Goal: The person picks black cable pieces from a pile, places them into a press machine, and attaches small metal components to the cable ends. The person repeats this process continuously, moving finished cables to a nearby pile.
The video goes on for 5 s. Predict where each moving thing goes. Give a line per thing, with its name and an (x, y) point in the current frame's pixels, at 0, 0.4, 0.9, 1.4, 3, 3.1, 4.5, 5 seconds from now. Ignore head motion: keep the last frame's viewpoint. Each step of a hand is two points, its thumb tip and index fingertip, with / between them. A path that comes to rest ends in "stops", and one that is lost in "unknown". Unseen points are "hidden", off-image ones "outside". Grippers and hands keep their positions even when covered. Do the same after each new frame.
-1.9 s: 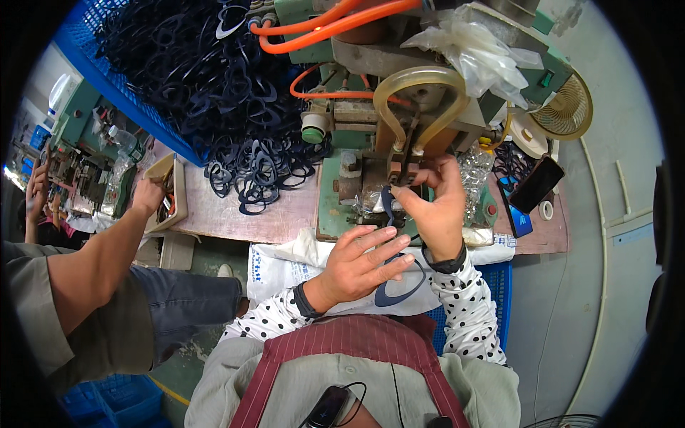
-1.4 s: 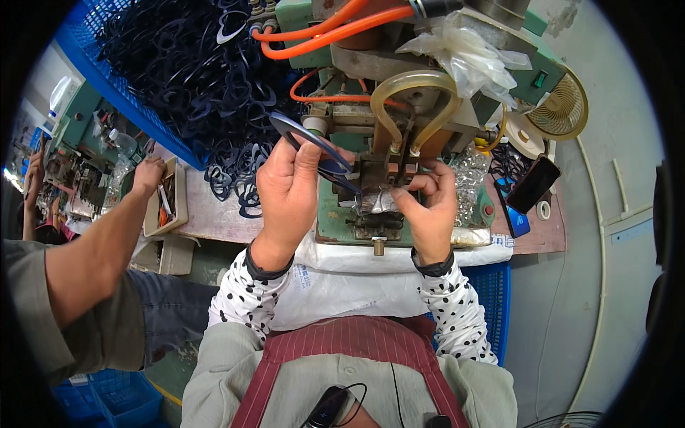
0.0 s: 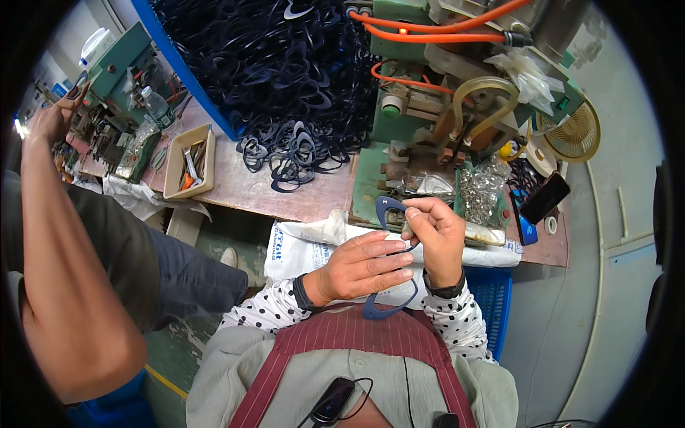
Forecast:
navy heart-shaped glasses frame: (392, 257) (282, 207) (228, 182) (233, 179) stops
clear plastic bag: hidden hidden hidden (503, 123) (503, 123) (503, 123) (481, 116) (536, 160)
folded tan sheet: hidden hidden hidden hidden hidden hidden (433, 255) (454, 250)
left hand: (390, 273)/(407, 273) (307, 214)/(316, 203) (220, 200)/(227, 181) (265, 222)/(267, 209) (289, 235)/(292, 223) (289, 235)/(292, 223) (426, 252)/(430, 246) (448, 248)/(454, 240)
right hand: (410, 211)/(403, 203) (396, 217)/(394, 202) (417, 241)/(417, 231) (512, 200)/(513, 191) (480, 136)/(479, 137) (484, 136)/(483, 138) (486, 124)/(485, 130) (537, 162)/(536, 157)

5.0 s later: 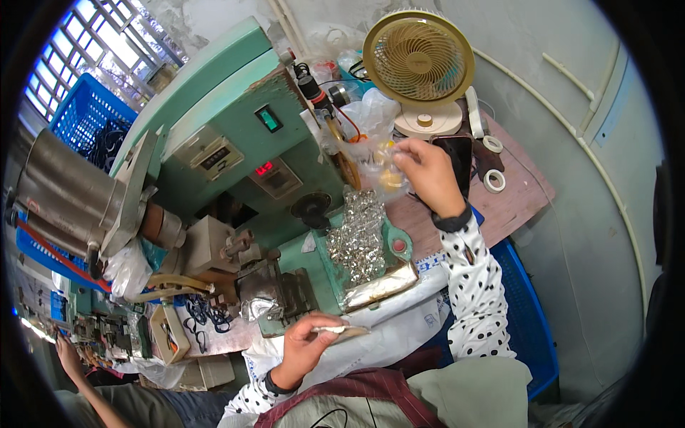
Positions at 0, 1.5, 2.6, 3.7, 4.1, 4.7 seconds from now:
clear plastic bag: (380, 166) (342, 263) (242, 369) (235, 363) (220, 353) (228, 362)
folded tan sheet: (342, 332) (304, 323) (260, 375) (265, 366) (224, 374) (243, 360)
left hand: (335, 333)/(336, 323) (289, 331)/(298, 305) (257, 375)/(249, 358) (259, 370)/(252, 360) (225, 378)/(220, 371) (242, 368)/(238, 360)
right hand: (395, 157)/(394, 149) (362, 276)/(367, 274) (266, 343)/(259, 339) (256, 329)/(256, 326) (248, 331)/(246, 326) (252, 347)/(251, 332)

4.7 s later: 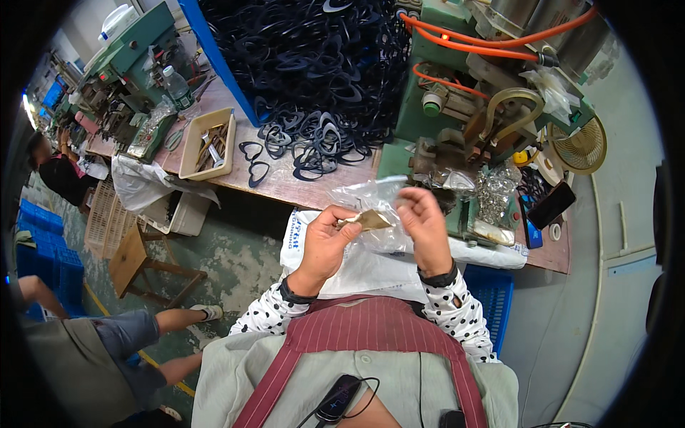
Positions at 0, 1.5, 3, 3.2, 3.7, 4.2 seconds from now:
clear plastic bag: (380, 212) (276, 203) (203, 239) (206, 241) (240, 275) (296, 238)
left hand: (357, 228)/(356, 218) (283, 237)/(271, 235) (222, 268)/(198, 257) (225, 270)/(203, 256) (223, 304)/(219, 284) (289, 241)/(286, 225)
right hand: (396, 212)/(396, 198) (285, 181)/(284, 166) (193, 263)/(195, 263) (196, 262)/(199, 265) (250, 252)/(251, 259) (322, 242)/(305, 246)

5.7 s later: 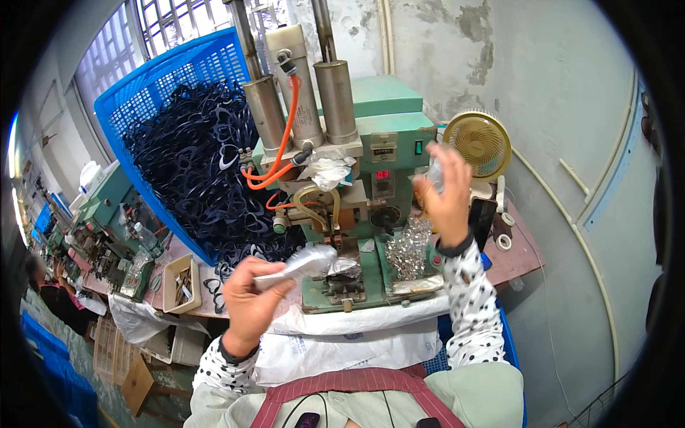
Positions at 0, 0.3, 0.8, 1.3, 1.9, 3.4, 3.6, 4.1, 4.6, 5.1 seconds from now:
clear plastic bag: (298, 266) (241, 224) (307, 185) (338, 182) (345, 192) (336, 180) (332, 175) (327, 182) hidden hidden
left hand: (292, 283)/(281, 269) (237, 240)/(222, 224) (293, 211)/(292, 189) (326, 196)/(333, 176) (337, 207)/(344, 179) (331, 201)/(328, 173) (344, 202)/(329, 167) (334, 252)/(328, 230) (297, 337)/(298, 329) (311, 347)/(313, 341)
right hand: (410, 184)/(426, 155) (417, 153)/(432, 121) (335, 206)/(336, 179) (348, 209)/(346, 193) (356, 211)/(355, 203) (337, 197)/(342, 180) (334, 187)/(338, 174) (341, 181)/(342, 176) (439, 137)/(453, 117) (432, 154)/(451, 141)

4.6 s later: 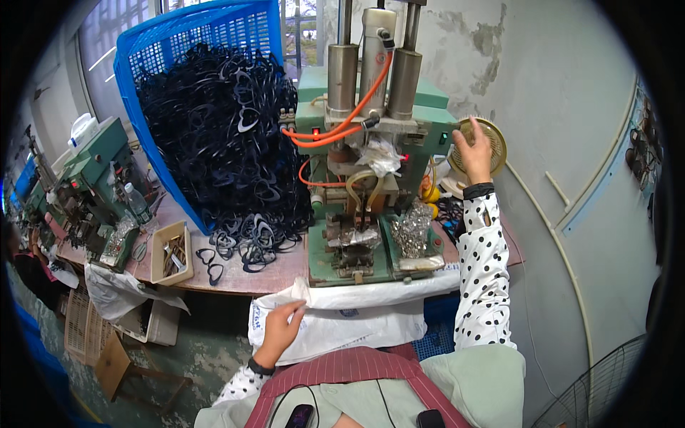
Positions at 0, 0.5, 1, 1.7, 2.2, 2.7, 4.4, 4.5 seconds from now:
navy heart-shaped glasses frame: hidden hidden hidden hidden (246, 253) (296, 255) (370, 296) (370, 296)
left hand: (303, 311)/(303, 303) (314, 322)/(315, 316) (320, 308)/(321, 302) (260, 253)/(257, 253) (249, 245)/(242, 250) (301, 248)/(301, 241) (278, 250)/(277, 242) (269, 247)/(265, 242)
right hand: (455, 133)/(467, 119) (444, 147)/(460, 139) (400, 252)/(408, 235) (418, 241)/(419, 238) stops

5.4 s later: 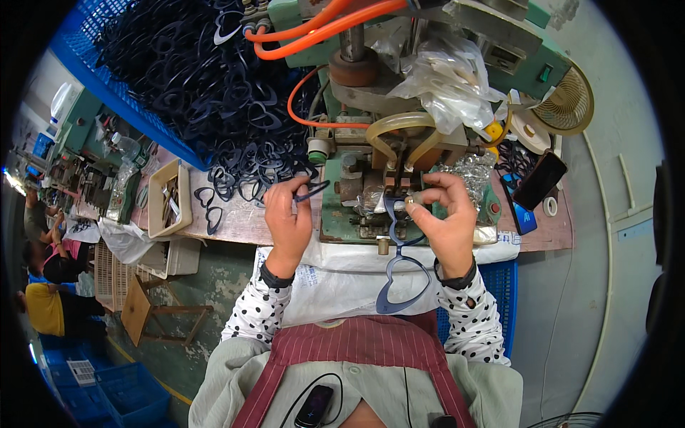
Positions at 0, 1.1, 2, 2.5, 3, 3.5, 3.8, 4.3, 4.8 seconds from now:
navy heart-shaped glasses frame: (303, 194) (337, 228) (403, 254) (404, 251) (404, 251) (404, 251) (397, 248) (411, 286) (411, 286)
navy heart-shaped glasses frame: hidden hidden hidden hidden hidden (285, 183) (277, 182) (310, 137) (404, 253)
left hand: (304, 190)/(305, 181) (353, 217)/(362, 203) (407, 263)/(422, 249) (320, 208)/(321, 205) (290, 158)/(283, 157) (286, 180)/(290, 170) (278, 176)/(286, 180) (319, 150)/(327, 136) (399, 259)/(415, 253)
right hand: (410, 206)/(426, 179) (391, 192)/(421, 163) (465, 207)/(472, 202) (473, 199)/(474, 196) (475, 200)/(473, 196) (431, 200)/(427, 187) (416, 200)/(419, 179) (395, 194)/(418, 165) (425, 184)/(445, 157)

